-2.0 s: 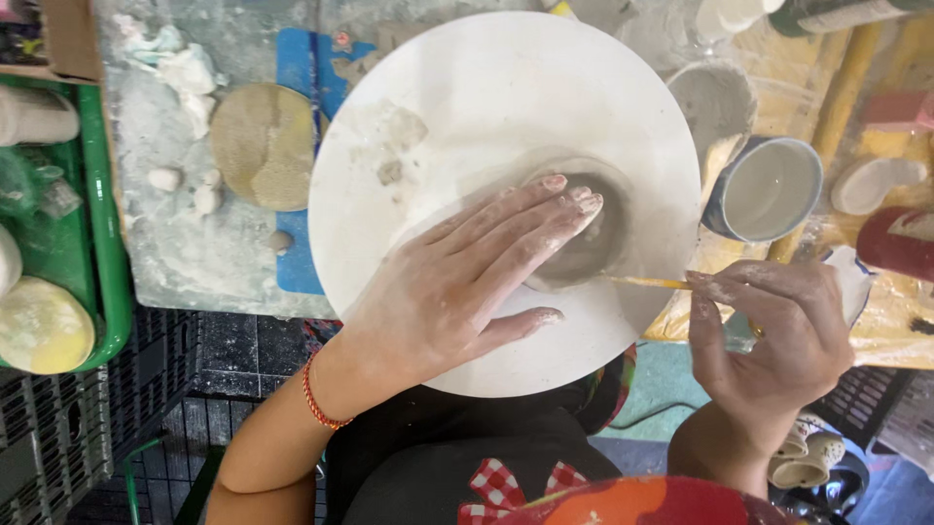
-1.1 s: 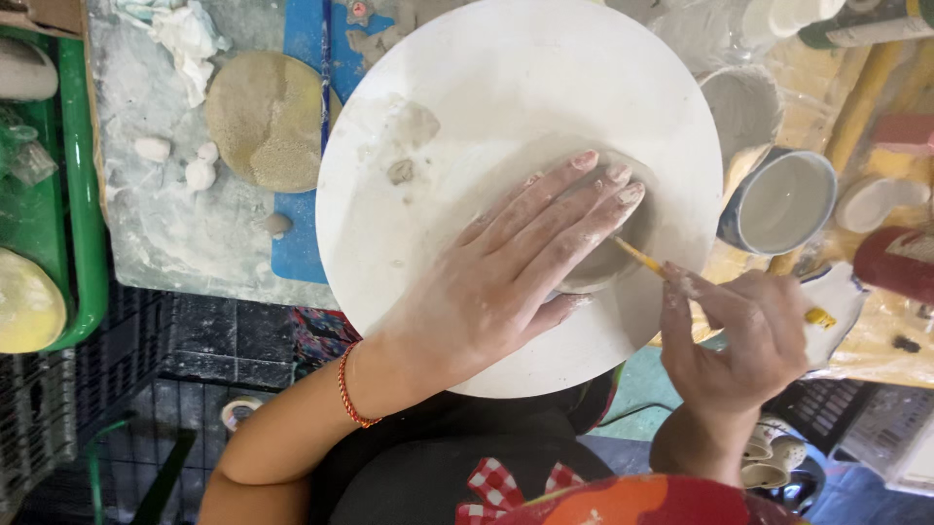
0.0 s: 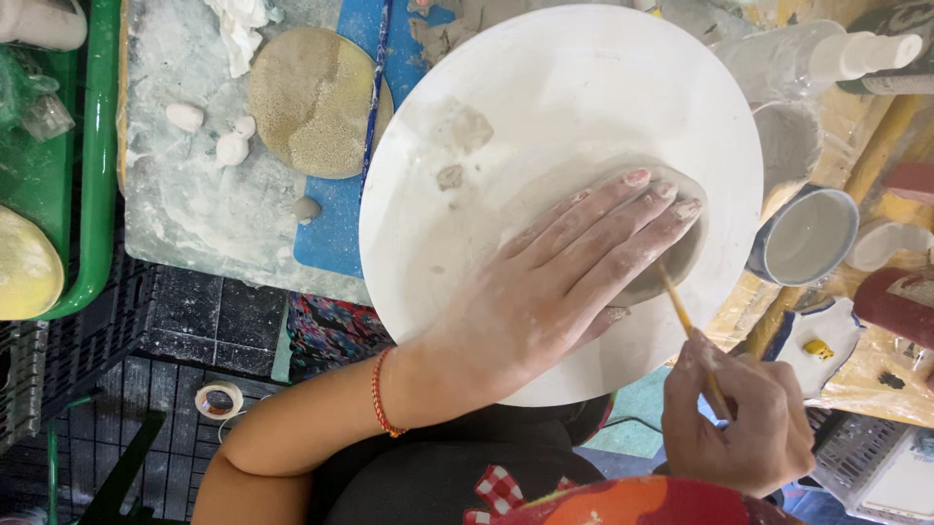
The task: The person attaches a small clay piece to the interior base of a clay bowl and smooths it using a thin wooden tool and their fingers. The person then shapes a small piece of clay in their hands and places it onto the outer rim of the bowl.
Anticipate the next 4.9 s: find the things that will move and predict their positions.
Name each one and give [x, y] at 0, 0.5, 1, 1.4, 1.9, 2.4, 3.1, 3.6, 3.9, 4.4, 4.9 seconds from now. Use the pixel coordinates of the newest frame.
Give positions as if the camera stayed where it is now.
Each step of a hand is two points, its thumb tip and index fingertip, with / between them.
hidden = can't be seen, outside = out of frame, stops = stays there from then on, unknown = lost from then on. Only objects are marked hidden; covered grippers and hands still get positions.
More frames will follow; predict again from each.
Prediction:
thin yellow wooden brush tool: [686, 321] [664, 302] [666, 293] [689, 279] [790, 332] [824, 289] [690, 317] [680, 299] [684, 308] [667, 297] [701, 291]
left hand: [621, 313]/[676, 214] [612, 316]/[653, 215] [616, 315]/[650, 216] [617, 322]/[657, 210] [627, 322]/[680, 221] [630, 330]/[683, 232] [629, 330]/[680, 226] stops
right hand: [691, 346]/[710, 370] [663, 318]/[683, 333] [666, 321]/[684, 338] [704, 313]/[718, 325] [816, 366]/[806, 358] [829, 313]/[839, 317] [706, 327]/[722, 345] [688, 311]/[704, 334] [689, 318]/[709, 344] [669, 310]/[688, 331] [710, 307]/[738, 323]

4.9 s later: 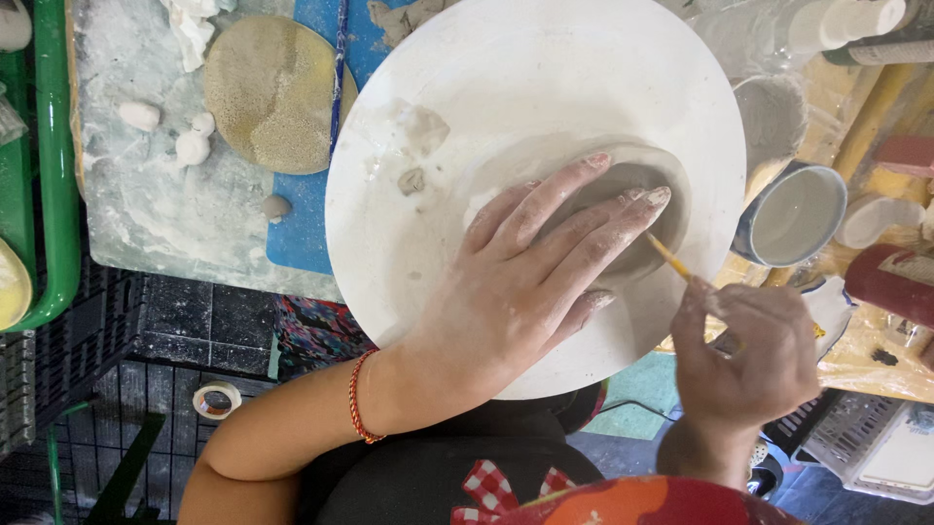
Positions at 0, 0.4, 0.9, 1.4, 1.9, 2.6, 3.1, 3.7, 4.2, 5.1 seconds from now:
thin yellow wooden brush tool: [683, 271] [705, 266] [687, 286] [688, 282] [733, 348] [631, 366] [640, 377] [635, 375] [637, 367] [654, 370]
gray clay bowl: [622, 213] [624, 219] [624, 232] stops
left hand: [608, 310]/[652, 200] [601, 316]/[656, 215] [584, 323]/[662, 218] [584, 324]/[659, 221] [596, 348]/[649, 250] [503, 389]/[600, 368] [505, 393]/[610, 377] [517, 395]/[611, 396] [521, 385]/[619, 385] [518, 394]/[622, 364]
right hand: [692, 286]/[720, 302] [722, 288]/[748, 301] [706, 303]/[742, 313] [705, 302]/[738, 305] [760, 370]/[796, 364] [658, 383]/[671, 366] [665, 403]/[684, 388] [663, 383]/[653, 368] [666, 375]/[657, 364] [690, 408]/[675, 376]

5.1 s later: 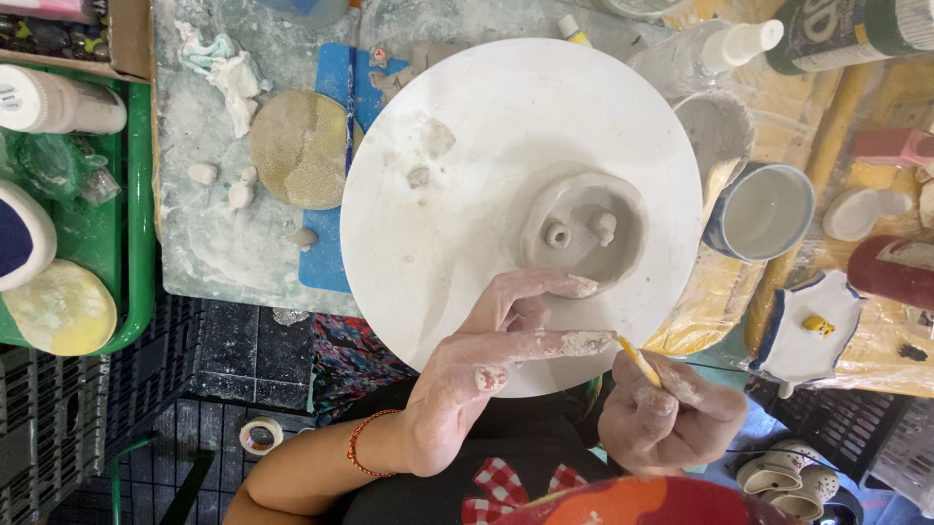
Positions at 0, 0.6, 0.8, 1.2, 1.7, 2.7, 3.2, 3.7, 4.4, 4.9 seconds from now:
thin yellow wooden brush tool: [645, 367] [632, 364] [628, 362] [624, 355] [606, 352] [650, 276] [649, 275] [674, 283] [734, 321] [667, 382]
gray clay bowl: [584, 230] [584, 230] [584, 230] [584, 230] [584, 230] [579, 232] [576, 230] [578, 234] [580, 253] [579, 244]
left hand: [484, 367]/[582, 343] [483, 361]/[575, 340] [487, 368]/[572, 339] [496, 372]/[573, 334] [495, 362]/[577, 323] [540, 289]/[581, 209] [540, 297]/[578, 212] [540, 304]/[578, 214] [528, 280]/[576, 217] [524, 372]/[580, 335]
right hand: [677, 399]/[669, 373] [653, 391]/[642, 364] [652, 400]/[663, 364] [644, 391]/[667, 364] [630, 379]/[629, 353] [665, 285]/[684, 295] [666, 291]/[684, 292] [689, 297]/[709, 294] [778, 371]/[793, 353] [689, 386]/[725, 394]

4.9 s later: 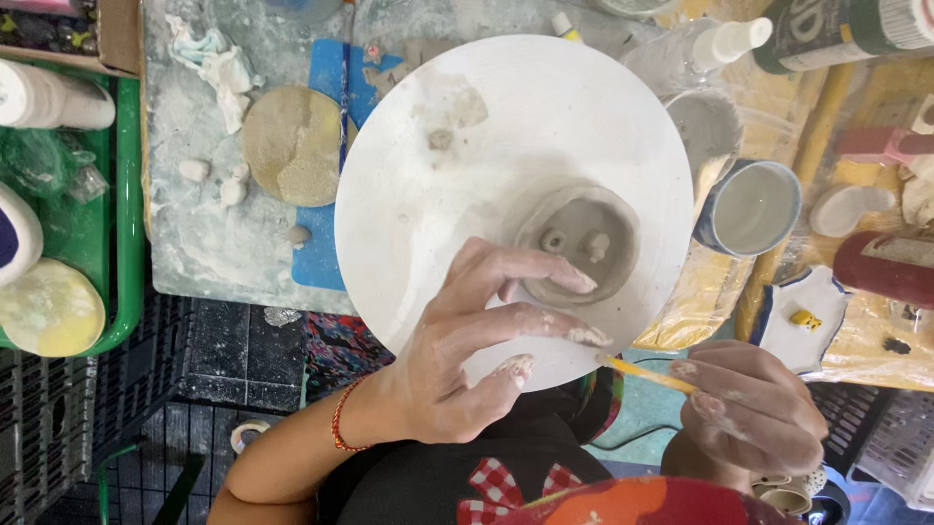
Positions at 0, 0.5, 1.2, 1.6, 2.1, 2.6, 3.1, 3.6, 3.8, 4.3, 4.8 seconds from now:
thin yellow wooden brush tool: [664, 379] [657, 378] [660, 372] [652, 377] [656, 378] [655, 383] [698, 354] [674, 277] [671, 271] [677, 273] [682, 277]
round white turntable: [514, 213] [514, 213] [514, 213] [514, 213] [514, 213] [514, 213] [514, 213] [514, 213] [514, 213] [507, 191] [500, 190]
left hand: [518, 373]/[576, 334] [515, 378]/[584, 356] [504, 364]/[576, 351] [496, 359]/[573, 349] [493, 355]/[578, 359] [498, 358]/[581, 340] [497, 366]/[586, 342] [571, 329]/[552, 213] [564, 332]/[554, 218] [562, 332]/[553, 216] [560, 326]/[550, 212]
right hand: [686, 383]/[723, 391] [691, 392]/[712, 372] [701, 380]/[721, 364] [694, 387]/[702, 369] [700, 374]/[699, 356] [676, 405]/[687, 367] [724, 391]/[704, 339] [696, 283]/[713, 266] [689, 273]/[709, 263] [690, 281]/[727, 278] [695, 287]/[730, 288]

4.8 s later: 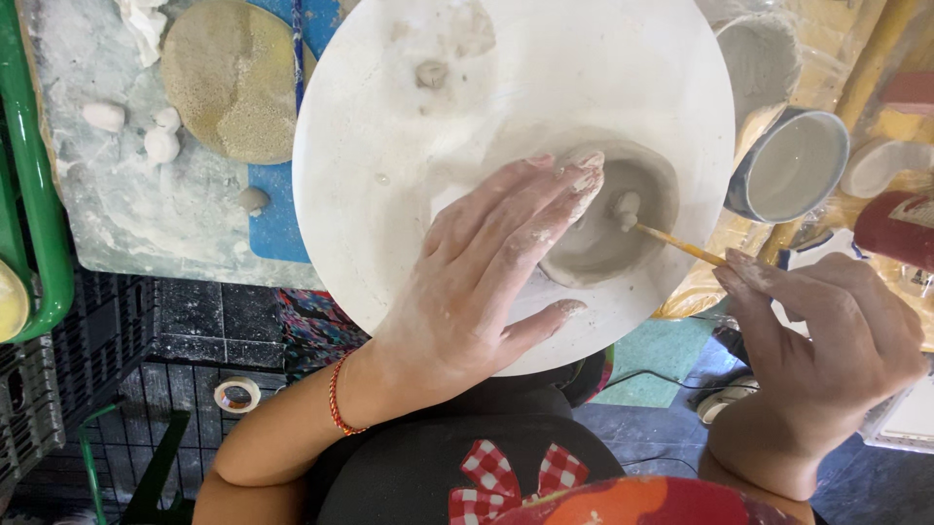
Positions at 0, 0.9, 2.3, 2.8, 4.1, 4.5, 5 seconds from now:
thin yellow wooden brush tool: [708, 257] [737, 242] [676, 286] [684, 296] [680, 308] [709, 303] [868, 251]
gray clay bowl: [607, 214] [602, 229] [571, 281] [568, 277] [565, 274] [571, 283] [578, 295]
left hand: [573, 315]/[579, 186] [574, 312]/[593, 175] [569, 366]/[573, 193] [565, 363]/[569, 192] [566, 362]/[567, 187] [558, 367]/[570, 191] [552, 383]/[580, 205]
right hand: [721, 269]/[764, 272] [768, 263]/[808, 259] [699, 287]/[724, 279] [707, 299]/[742, 303] [696, 318]/[739, 326] [754, 332]/[761, 317] [869, 278]/[884, 279]

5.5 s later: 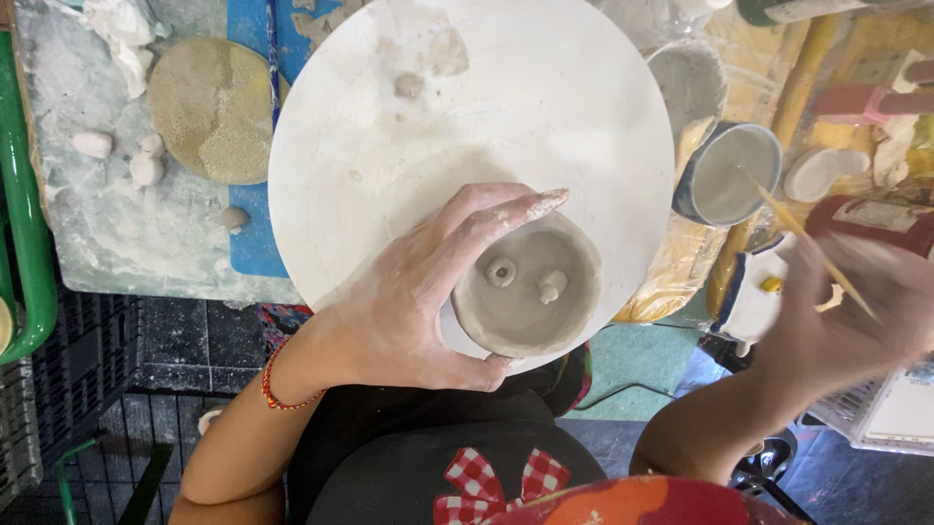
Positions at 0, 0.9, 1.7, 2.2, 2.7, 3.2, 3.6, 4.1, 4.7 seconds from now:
thin yellow wooden brush tool: [807, 244] [655, 310] [673, 328] [695, 327] [659, 285] [698, 286] [679, 324] [648, 357] [659, 345]
left hand: [505, 367]/[538, 201] [504, 357]/[512, 195] [502, 358]/[517, 198] [504, 361]/[533, 204] [501, 360]/[540, 200] [505, 362]/[535, 201] [504, 360]/[527, 208] [515, 366]/[528, 215] [509, 365]/[521, 219]
right hand: [802, 256]/[816, 262] [688, 324]/[693, 293] [714, 351]/[712, 317] [744, 337]/[738, 307] [692, 275]/[689, 268] [738, 288]/[741, 269] [707, 338]/[726, 307] [655, 367]/[677, 353] [679, 363]/[696, 334]

